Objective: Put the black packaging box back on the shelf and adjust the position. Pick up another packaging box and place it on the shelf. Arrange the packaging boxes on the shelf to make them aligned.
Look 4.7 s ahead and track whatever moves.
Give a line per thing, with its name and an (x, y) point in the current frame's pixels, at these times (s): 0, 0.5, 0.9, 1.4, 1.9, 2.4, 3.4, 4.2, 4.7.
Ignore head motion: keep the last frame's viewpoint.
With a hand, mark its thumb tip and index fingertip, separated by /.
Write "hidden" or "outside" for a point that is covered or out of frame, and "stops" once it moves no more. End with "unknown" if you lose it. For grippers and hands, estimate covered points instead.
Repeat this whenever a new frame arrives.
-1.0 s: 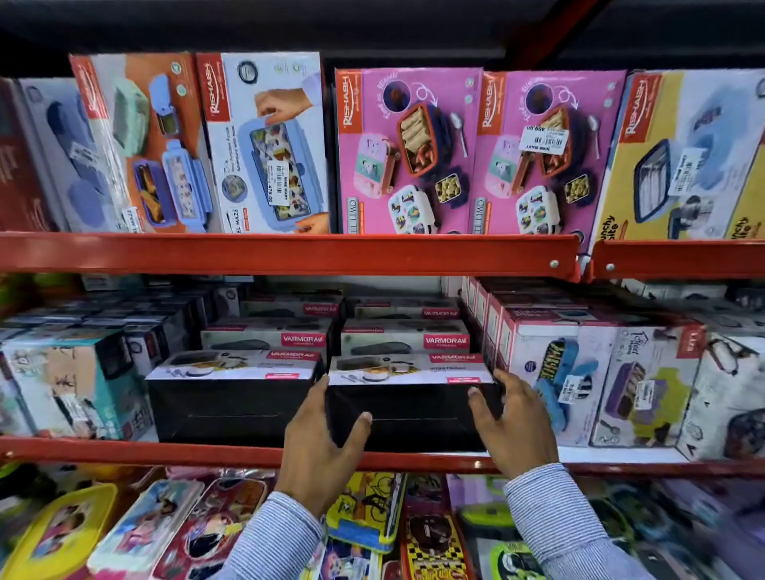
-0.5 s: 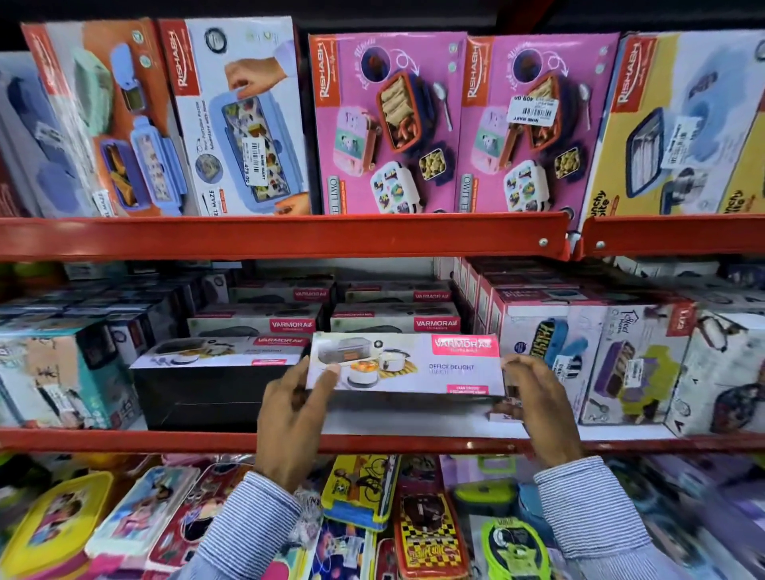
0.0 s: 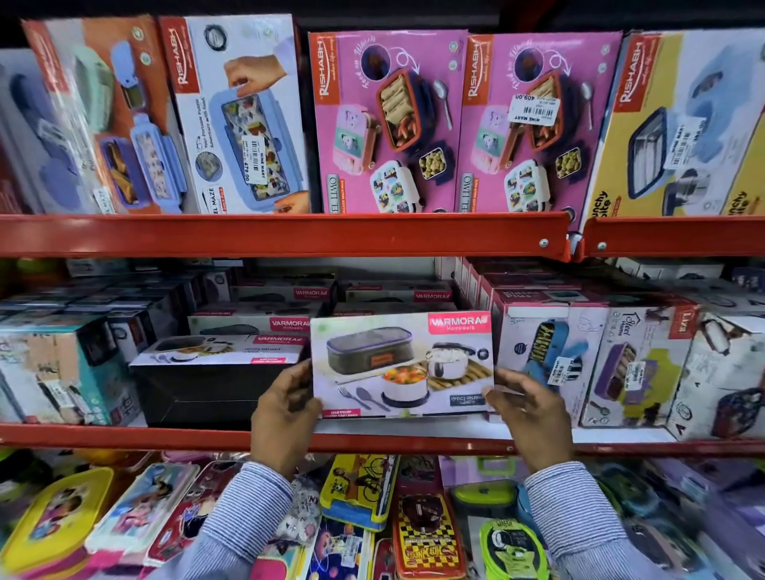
black and white Varmora lunch box carton: (402, 365) (402, 385) stops
black and white Varmora lunch box carton: (214, 383) (214, 383) (214, 383) (214, 383) (200, 378) (208, 359) (226, 379) (219, 385) (217, 385)
left hand: (318, 406)/(313, 366) (330, 431)/(322, 394) (327, 422)/(312, 387) (175, 389)/(138, 358) (136, 364)/(146, 365) (127, 389)/(121, 367) (156, 403)/(149, 376) (147, 411)/(144, 384) (125, 414)/(118, 382)
right hand: (487, 395)/(491, 372) (472, 422)/(479, 407) (487, 409)/(490, 390) (276, 377)/(300, 348) (260, 370)/(298, 349) (275, 383)/(297, 362) (282, 420)/(310, 390) (279, 430)/(307, 400) (287, 433)/(301, 401)

